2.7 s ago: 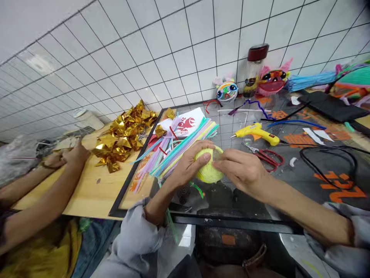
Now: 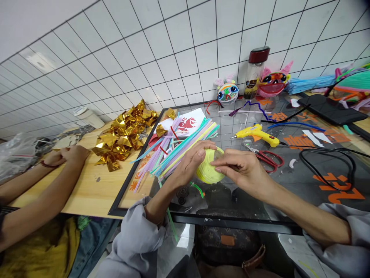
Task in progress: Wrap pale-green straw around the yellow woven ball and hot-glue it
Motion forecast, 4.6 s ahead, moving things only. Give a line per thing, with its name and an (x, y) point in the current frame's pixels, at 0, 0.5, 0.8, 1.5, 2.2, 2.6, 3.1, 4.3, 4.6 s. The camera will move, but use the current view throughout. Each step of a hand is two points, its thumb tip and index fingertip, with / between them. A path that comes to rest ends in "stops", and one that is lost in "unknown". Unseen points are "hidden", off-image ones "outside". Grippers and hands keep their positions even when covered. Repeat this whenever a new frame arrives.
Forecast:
pale-green straw: (219, 153) (218, 164) (219, 165) (223, 175) (218, 183) (218, 182) (219, 182) (219, 180) (218, 177)
left hand: (204, 150)/(217, 151) (211, 154)/(218, 150) (218, 159)/(218, 151) (214, 162)/(215, 150) (208, 163)/(211, 146) (208, 164)/(210, 147) (209, 164)/(210, 149) (209, 162)/(210, 155) (206, 160)/(208, 151)
right hand: (217, 166)/(210, 168) (216, 167)/(217, 167) (216, 167)/(216, 161) (216, 163)/(217, 159) (221, 156)/(208, 153) (226, 159)/(205, 158) (220, 159)/(204, 155) (225, 162)/(204, 158) (225, 151)/(214, 145)

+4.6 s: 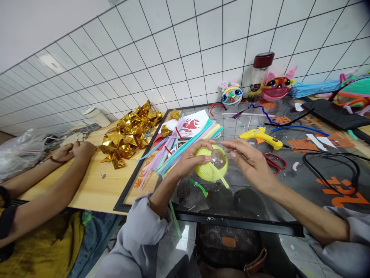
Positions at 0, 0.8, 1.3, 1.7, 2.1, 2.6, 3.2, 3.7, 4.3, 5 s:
pale-green straw: (221, 178) (223, 166) (223, 164) (223, 167) (226, 158) (223, 165) (225, 171) (225, 172) (227, 175) (225, 172)
right hand: (229, 152)/(218, 146) (225, 158)/(218, 148) (225, 166)/(218, 162) (225, 168)/(216, 164) (228, 159)/(223, 160) (225, 165)/(221, 169) (225, 157)/(216, 150) (219, 160)/(210, 147) (218, 166)/(207, 155) (223, 156)/(213, 146)

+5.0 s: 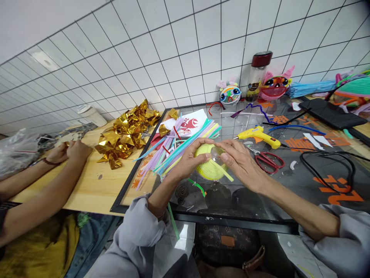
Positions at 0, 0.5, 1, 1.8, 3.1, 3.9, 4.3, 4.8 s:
left hand: (212, 156)/(212, 144) (212, 156)/(215, 143) (212, 156)/(218, 140) (212, 156)/(214, 136) (212, 156)/(212, 134) (212, 156)/(213, 132) stops
right hand: (222, 156)/(211, 145) (216, 145)/(214, 141) (219, 142)/(219, 148) (218, 142)/(211, 135) (216, 151)/(204, 148) (218, 150)/(208, 149) (219, 148)/(206, 148) (231, 136)/(222, 151)

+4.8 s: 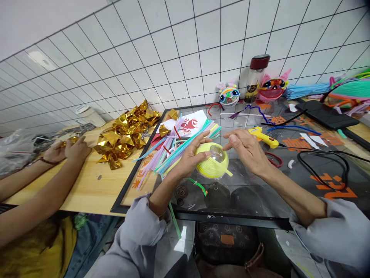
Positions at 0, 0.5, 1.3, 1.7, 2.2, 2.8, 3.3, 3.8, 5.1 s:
pale-green straw: (223, 168) (223, 170) (225, 171) (224, 170) (224, 171) (224, 170) (225, 171) (225, 169) (218, 149)
left hand: (211, 154)/(210, 132) (212, 155)/(210, 132) (213, 156)/(211, 144) (213, 157)/(208, 142) (213, 156)/(210, 143) (213, 155)/(210, 143) (213, 157)/(211, 148) (212, 156)/(211, 151) (214, 164)/(214, 141)
right hand: (231, 135)/(222, 150) (228, 140)/(217, 146) (230, 136)/(218, 144) (219, 152)/(204, 153) (220, 150)/(209, 149) (220, 150)/(207, 148) (225, 141)/(214, 148) (226, 145)/(211, 144) (224, 141)/(211, 142)

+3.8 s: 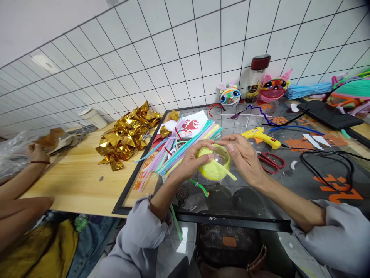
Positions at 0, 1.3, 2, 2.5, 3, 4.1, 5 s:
pale-green straw: (226, 171) (220, 150) (221, 162) (230, 154) (229, 142) (209, 137) (216, 142)
yellow hot glue gun: (260, 136) (260, 136) (260, 136) (260, 136) (260, 136) (255, 135) (243, 132)
left hand: (213, 157)/(212, 152) (215, 165)/(215, 142) (214, 173)/(222, 148) (225, 177)/(225, 149) (223, 176)/(225, 149) (213, 160)/(209, 142) (219, 169)/(217, 146)
right hand: (227, 146)/(212, 145) (225, 142)/(213, 143) (217, 164)/(211, 158) (220, 155)/(216, 157) (217, 145)/(219, 146) (251, 140)/(266, 137) (243, 140)/(248, 134)

